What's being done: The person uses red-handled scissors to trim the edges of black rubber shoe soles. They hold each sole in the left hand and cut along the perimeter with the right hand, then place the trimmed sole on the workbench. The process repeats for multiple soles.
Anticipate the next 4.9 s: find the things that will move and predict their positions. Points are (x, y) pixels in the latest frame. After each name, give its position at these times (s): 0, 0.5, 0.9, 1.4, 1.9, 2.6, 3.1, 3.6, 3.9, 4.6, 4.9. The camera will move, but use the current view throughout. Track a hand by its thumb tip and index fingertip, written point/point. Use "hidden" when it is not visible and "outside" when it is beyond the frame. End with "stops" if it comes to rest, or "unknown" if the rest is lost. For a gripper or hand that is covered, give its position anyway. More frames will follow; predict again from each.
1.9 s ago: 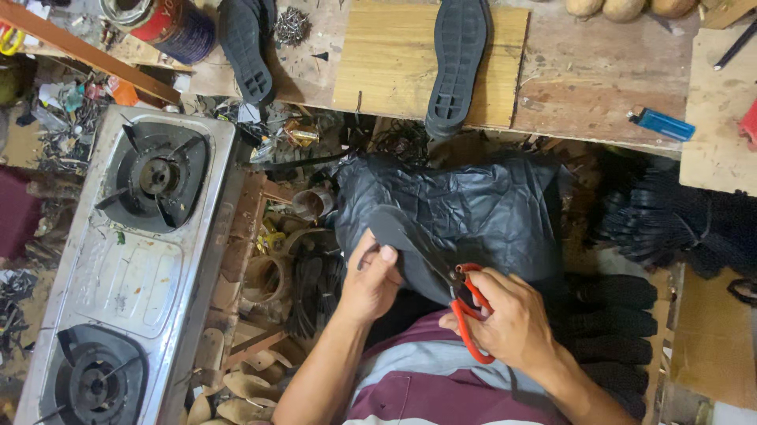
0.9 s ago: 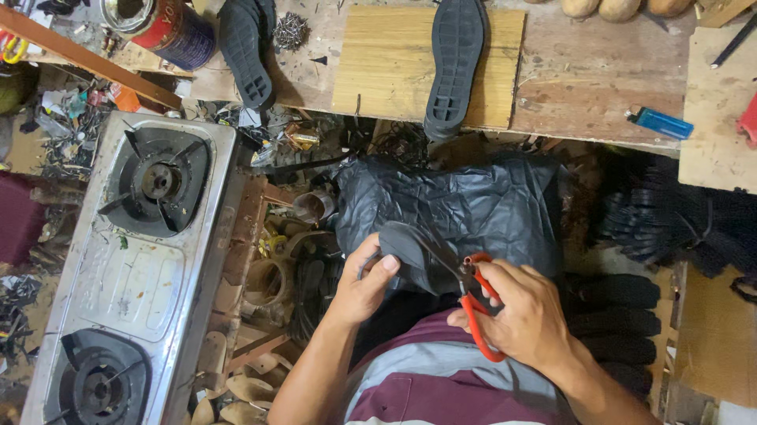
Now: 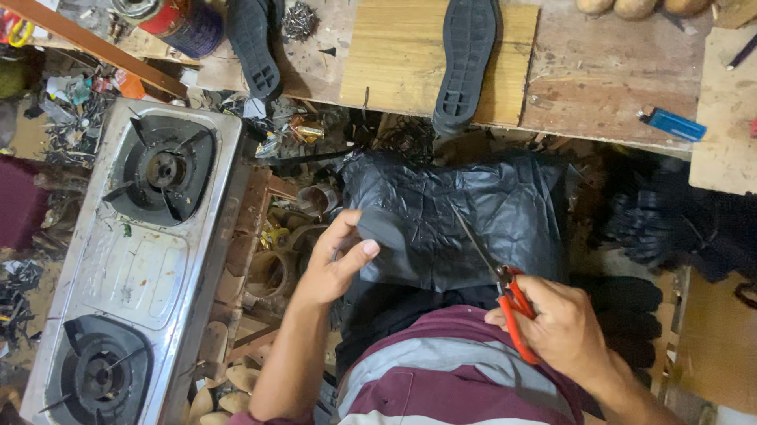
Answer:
red-handled scissors: (502, 284) (461, 284) (464, 287) (469, 289) (480, 288) (495, 283) (489, 298) (499, 306) (515, 283) (481, 321) (479, 320)
black rubber shoe sole: (386, 240) (416, 256) (419, 258) (419, 257) (414, 259) (403, 258) (413, 270) (405, 278) (312, 158) (362, 194) (378, 225)
left hand: (376, 247)/(381, 224) (398, 249)/(406, 223) (400, 253)/(408, 232) (399, 253)/(407, 231) (403, 256)/(407, 236) (390, 261)/(398, 241) (408, 278)/(415, 254) (396, 285)/(398, 260) (248, 196)/(221, 176) (397, 253)/(376, 201) (377, 236)/(377, 214)
right hand: (485, 317)/(512, 296) (447, 324)/(477, 283) (447, 327)/(479, 288) (453, 322)/(487, 299) (469, 326)/(490, 291) (483, 319)/(501, 285) (476, 350)/(500, 303) (505, 351)/(513, 313) (501, 314)/(517, 292) (479, 357)/(496, 344) (481, 358)/(477, 330)

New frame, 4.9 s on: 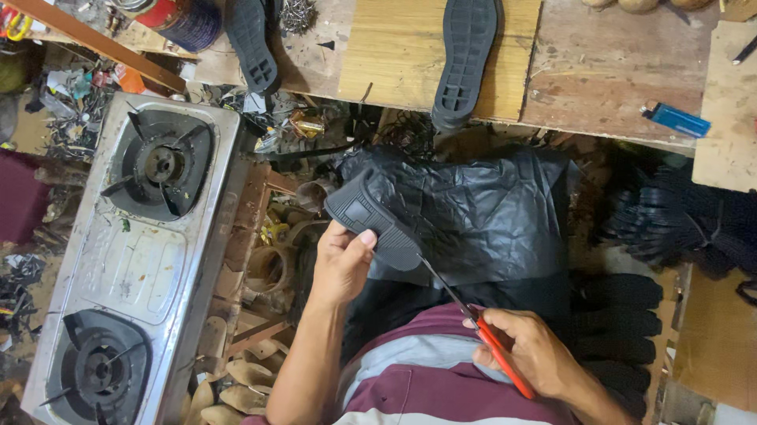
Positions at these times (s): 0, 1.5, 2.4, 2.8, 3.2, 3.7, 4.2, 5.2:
red-handled scissors: (473, 318) (463, 312) (471, 302) (465, 300) (456, 293) (462, 294) (470, 288) (473, 280)
black rubber shoe sole: (373, 222) (384, 227) (418, 240) (416, 241) (406, 237) (417, 249) (426, 252) (411, 233)
left hand: (371, 234)/(372, 211) (403, 255)/(398, 225) (423, 258)/(425, 232) (420, 256)/(417, 222) (411, 251)/(414, 227) (421, 258)/(428, 236) (428, 269)/(436, 248) (403, 247)/(414, 229)
right hand: (474, 356)/(472, 328) (452, 342)/(475, 326) (456, 316)/(454, 307) (446, 314)/(446, 305) (448, 311)/(438, 307) (449, 306)/(445, 306) (452, 308)/(464, 308) (459, 312)/(463, 285)

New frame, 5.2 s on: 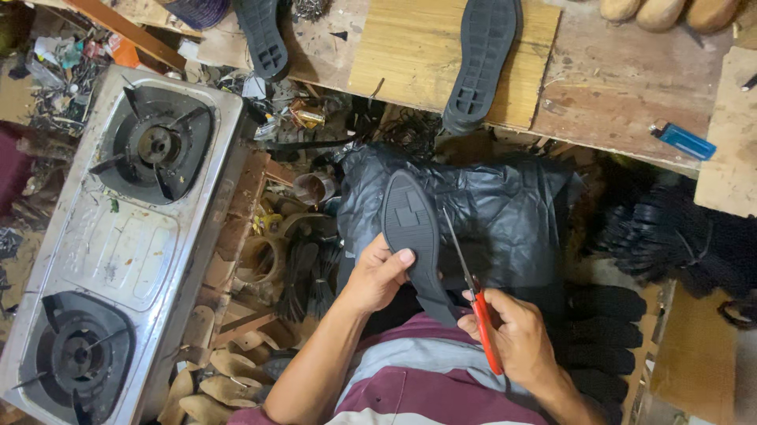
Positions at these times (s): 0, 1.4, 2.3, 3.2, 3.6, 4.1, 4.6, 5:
red-handled scissors: (475, 290) (483, 300) (527, 235) (514, 278) (528, 273) (539, 275) (511, 258) (492, 251)
black rubber shoe sole: (418, 240) (417, 271) (437, 297) (483, 37) (490, 47) (489, 52) (490, 42) (475, 50)
left hand: (409, 253)/(421, 236) (414, 281)/(428, 271) (449, 288)/(470, 309) outside (553, 86)/(544, 33) (538, 120)/(541, 51) (538, 117)/(545, 35) outside
right hand: (460, 321)/(465, 295) (462, 335)/(490, 308) (483, 272)/(496, 243) (460, 269)/(484, 247) (472, 260)/(499, 244) (486, 268)/(517, 246) (467, 257)/(490, 239) (452, 259)/(474, 244)

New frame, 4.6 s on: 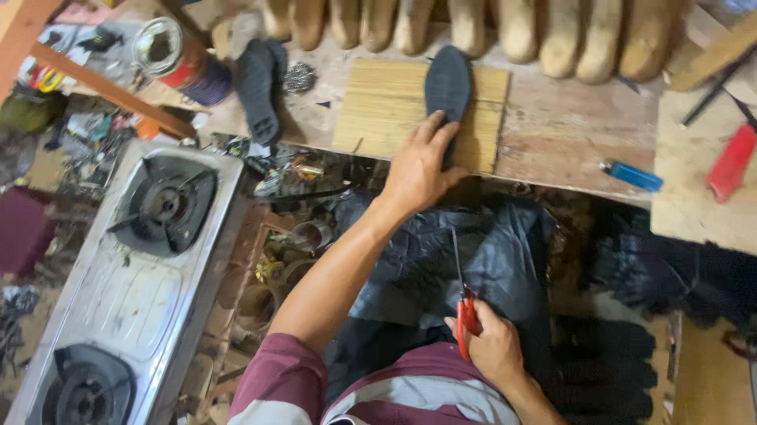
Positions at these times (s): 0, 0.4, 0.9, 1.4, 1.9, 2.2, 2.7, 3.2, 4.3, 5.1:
red-handled scissors: (464, 293) (451, 287) (441, 283) (449, 305) (467, 300) (449, 318) (430, 325) (434, 339) (436, 335) (459, 363)
black rubber shoe sole: (445, 104) (432, 114) stops
black rubber shoe sole: (257, 92) (257, 92) (237, 56) (393, 247) (404, 267) (394, 274) (393, 288) (388, 296) (403, 308) (374, 318)
left hand: (477, 166)/(470, 102) (319, 81)/(284, 49) (175, 82)/(205, 65) (370, 265)/(376, 233) (409, 314)/(400, 263) (372, 268)/(367, 238) (380, 295)/(377, 263) (372, 301)/(378, 269) (387, 308)/(399, 295) (354, 320)/(371, 307)
right hand: (424, 294)/(446, 276) (415, 296)/(436, 281) (409, 297)/(433, 282) (419, 321)/(433, 301) (425, 327)/(438, 295) (425, 341)/(442, 324) (412, 360)/(439, 323) (419, 370)/(441, 348) (418, 369)/(443, 335) (453, 408)/(474, 372)

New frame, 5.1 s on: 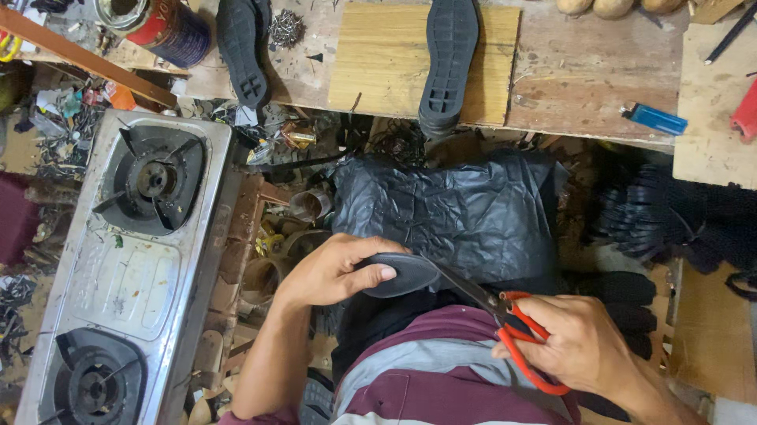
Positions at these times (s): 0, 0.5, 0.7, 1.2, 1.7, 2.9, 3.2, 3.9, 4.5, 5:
red-handled scissors: (499, 311) (487, 288) (480, 290) (490, 301) (495, 309) (476, 269) (470, 290) (472, 304) stops
black rubber shoe sole: (400, 274) (403, 248) (411, 258) (398, 279) (395, 283) (422, 266) (365, 222) (378, 235) stops
left hand: (391, 273)/(405, 259) (391, 250)/(395, 239) (399, 258)/(406, 244) (391, 278)/(403, 267) (385, 287)/(395, 271) (397, 277)/(412, 246) (381, 252)/(357, 208) (381, 269)/(369, 221) (380, 270)/(370, 222) (380, 278)/(372, 228)
right hand: (496, 354)/(515, 318) (471, 331)/(497, 293) (463, 334)/(485, 288) (485, 355)/(500, 297) (491, 357)/(508, 310) (453, 304)/(465, 276) (461, 326)/(476, 299) (463, 342)/(479, 318) (470, 346)/(487, 330) (460, 339)/(477, 328)

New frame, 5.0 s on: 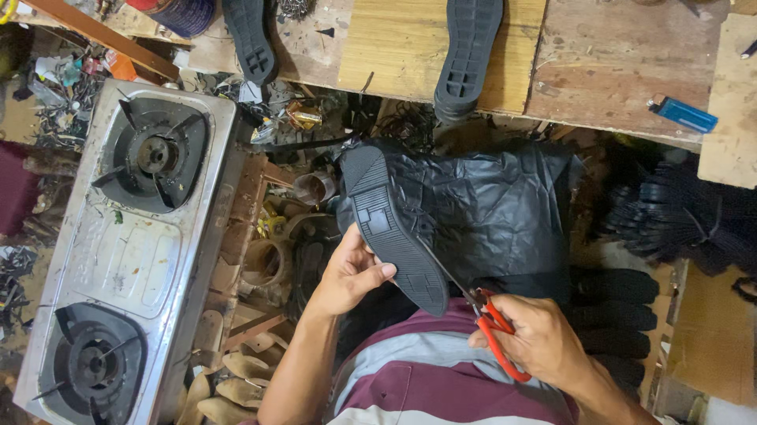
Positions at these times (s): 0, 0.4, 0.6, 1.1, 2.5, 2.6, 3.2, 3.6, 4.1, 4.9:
red-handled scissors: (479, 305) (478, 300) (481, 290) (470, 284) (499, 316) (496, 313) (470, 293) (478, 302) (496, 307) (512, 288)
black rubber shoe sole: (392, 231) (411, 234) (408, 245) (425, 271) (411, 287) (411, 285) (413, 270) (412, 273) (407, 270) (398, 253)
left hand: (389, 270)/(383, 218) (385, 244)/(387, 209) (378, 226)/(383, 204) (409, 267)/(417, 238) (401, 293)/(412, 265) (402, 293)/(411, 266) (397, 275)/(405, 258) (398, 278)/(408, 257) (396, 280)/(403, 255) (394, 295)/(403, 220)
right hand: (470, 337)/(487, 326) (468, 324)/(487, 317) (464, 321)/(492, 308) (446, 332)/(481, 293) (496, 365)/(508, 321) (492, 363)/(501, 309) (456, 351)/(480, 288) (465, 355)/(499, 314) (490, 354)/(513, 313) (504, 328)/(524, 295)

